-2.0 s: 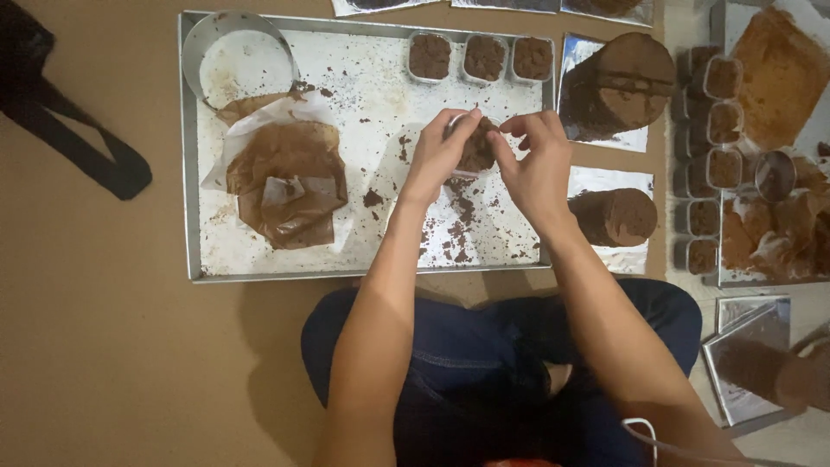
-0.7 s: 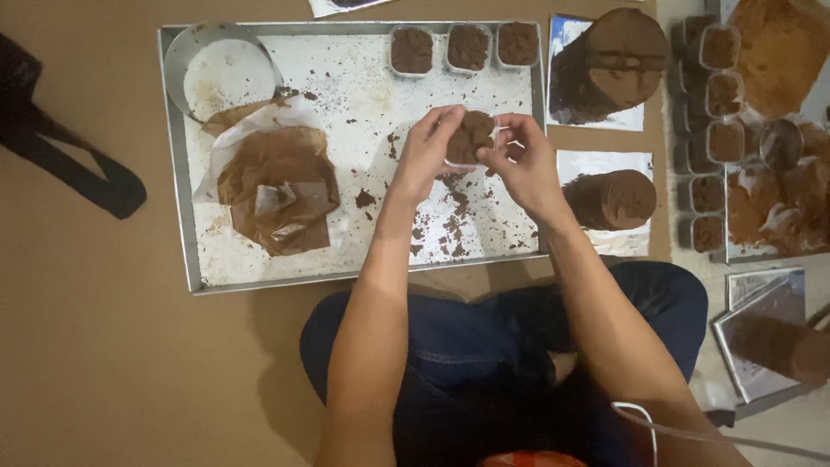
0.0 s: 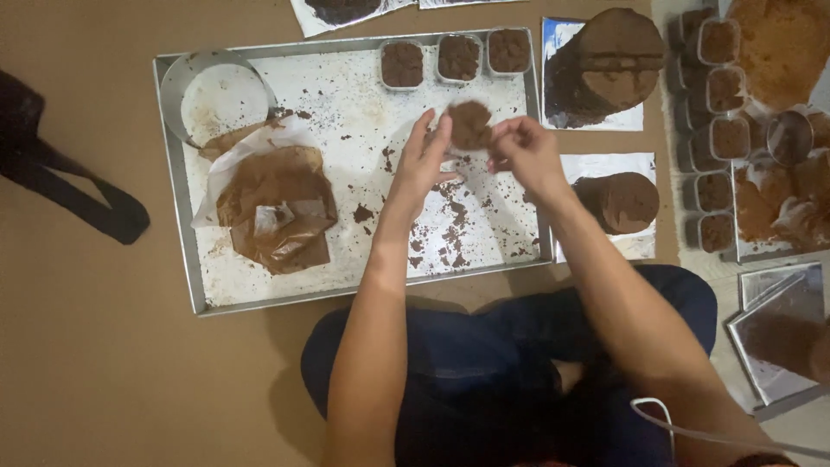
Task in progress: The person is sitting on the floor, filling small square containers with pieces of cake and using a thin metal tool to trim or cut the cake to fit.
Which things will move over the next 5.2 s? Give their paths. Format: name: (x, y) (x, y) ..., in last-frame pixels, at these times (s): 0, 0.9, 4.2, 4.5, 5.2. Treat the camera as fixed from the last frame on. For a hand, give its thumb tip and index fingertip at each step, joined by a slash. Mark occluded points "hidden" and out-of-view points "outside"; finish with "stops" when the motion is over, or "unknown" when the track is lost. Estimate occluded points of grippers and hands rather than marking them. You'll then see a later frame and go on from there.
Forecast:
small square container filled with cake: (468, 126) (479, 32) stops
bunch of chocolate cake scraps: hidden hidden hidden (811, 139) (435, 165)
left hand: (451, 108)/(437, 111) (431, 151)/(418, 127) (423, 190)/(411, 174) (395, 199)/(382, 184) (406, 194)/(407, 171)
right hand: (496, 139)/(493, 132) (544, 247)/(527, 227) unknown

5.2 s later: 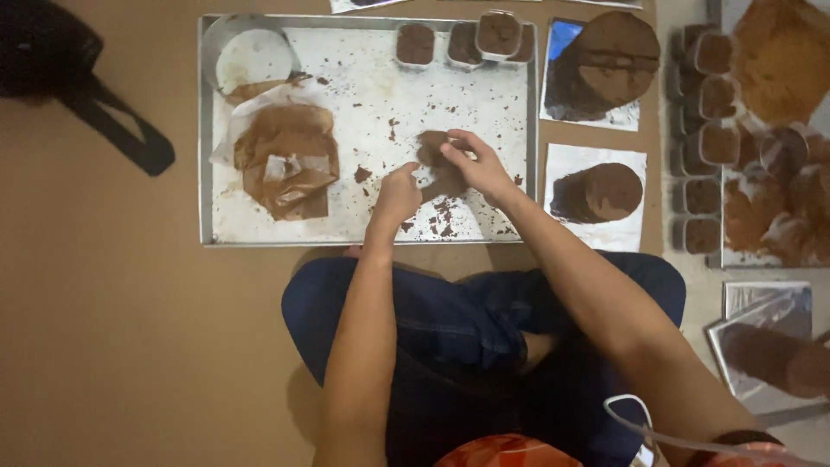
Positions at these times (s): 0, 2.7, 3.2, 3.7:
right hand: (438, 145)/(448, 132) outside outside (748, 173)/(756, 137)

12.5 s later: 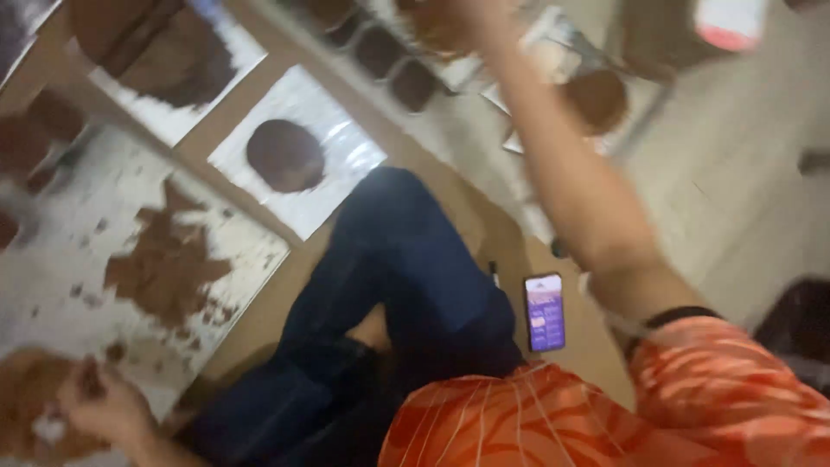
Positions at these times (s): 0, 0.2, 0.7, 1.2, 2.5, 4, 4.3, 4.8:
long knife with black handle: hidden (622, 170) (622, 170) (622, 170) (622, 170) (622, 170) (622, 170) (640, 158)
empty clear plastic container: hidden (553, 226) (553, 226) (553, 226) (560, 214) (556, 187) stops
left hand: (101, 361)/(89, 361) (144, 358)/(140, 348) (156, 370)/(147, 365) (181, 377)/(165, 370) (180, 377)/(172, 368) (182, 386)/(176, 372) (189, 376)/(181, 365) (186, 380)/(178, 367)
right hand: (400, 5)/(398, 14) (270, 197)/(257, 179) (249, 278)/(239, 275) (251, 295)/(233, 287) (577, 238)/(572, 240) (585, 186)/(591, 168) (617, 199)/(660, 179) (623, 194)/(652, 196)

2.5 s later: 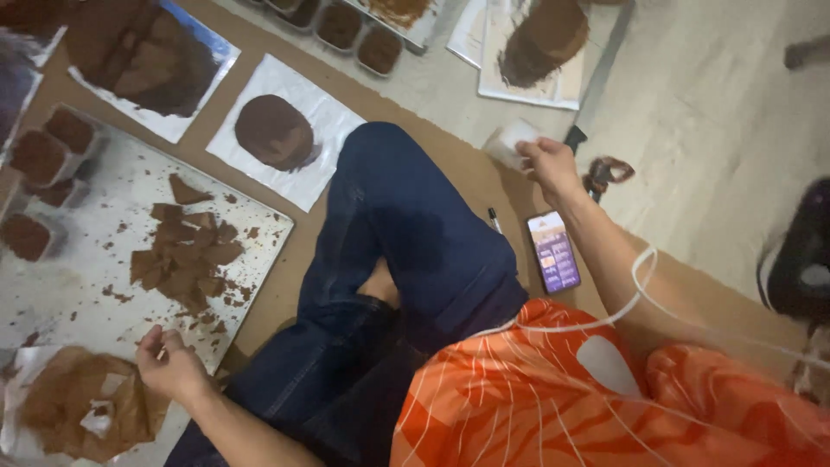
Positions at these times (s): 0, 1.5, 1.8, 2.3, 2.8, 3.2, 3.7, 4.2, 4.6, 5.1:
long knife with black handle: (594, 93) (594, 93) (594, 93) (596, 89) (682, 56) (400, 52) (285, 223) (240, 227) (249, 254) (256, 262)
empty clear plastic container: (515, 143) (511, 126) stops
chocolate cake piece: hidden hidden hidden hidden hidden hidden hidden (84, 295) (116, 308) (123, 307)
left hand: (167, 338)/(159, 331) (166, 340)/(160, 329) (174, 332)/(165, 323) (170, 334)/(161, 322) (161, 333)/(146, 324) (153, 348)/(132, 340) (131, 294)/(114, 270) (80, 310)/(75, 290) (127, 314)/(106, 299) (120, 320)/(116, 300)
right hand: (522, 148)/(519, 152) (518, 94)/(519, 75) (563, 114)/(597, 84) (575, 115)/(603, 112) (642, 72)/(634, 70) (382, 184)/(381, 176) (316, 319)/(315, 307) (266, 331)/(266, 312) (272, 343)/(283, 319) (278, 349)/(289, 326)

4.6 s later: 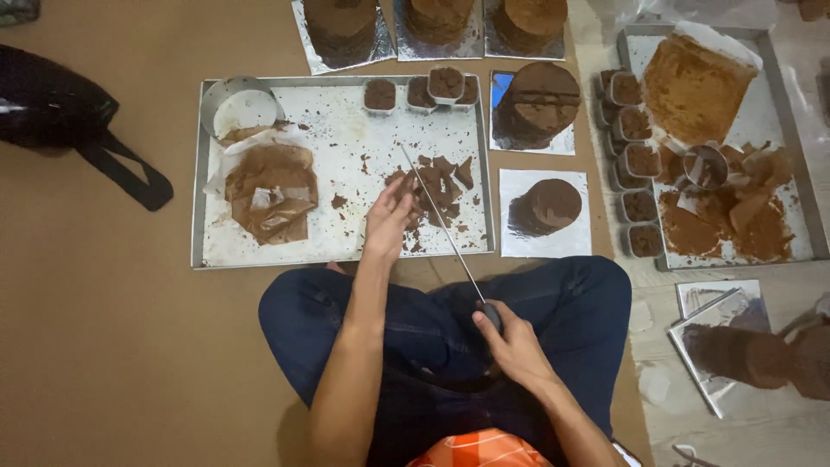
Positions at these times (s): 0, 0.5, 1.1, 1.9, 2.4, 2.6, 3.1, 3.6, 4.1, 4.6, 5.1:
long knife with black handle: (454, 246) (443, 257) (435, 242) (437, 244) (446, 252) (447, 255) (446, 257) (450, 253) (457, 249) (468, 262) (468, 267)
chocolate cake piece: (405, 189) (405, 193) (413, 197) (405, 204) (407, 206) (407, 203) stops
right hand: (478, 316)/(480, 310) (477, 324)/(479, 318) (465, 298)/(472, 299) (469, 293)/(461, 300) (478, 317)/(483, 321) (475, 319)/(479, 319) (480, 317)/(485, 314) (489, 313)/(492, 319) (503, 318)/(502, 317) (510, 324)/(511, 317) (514, 328)/(516, 318)

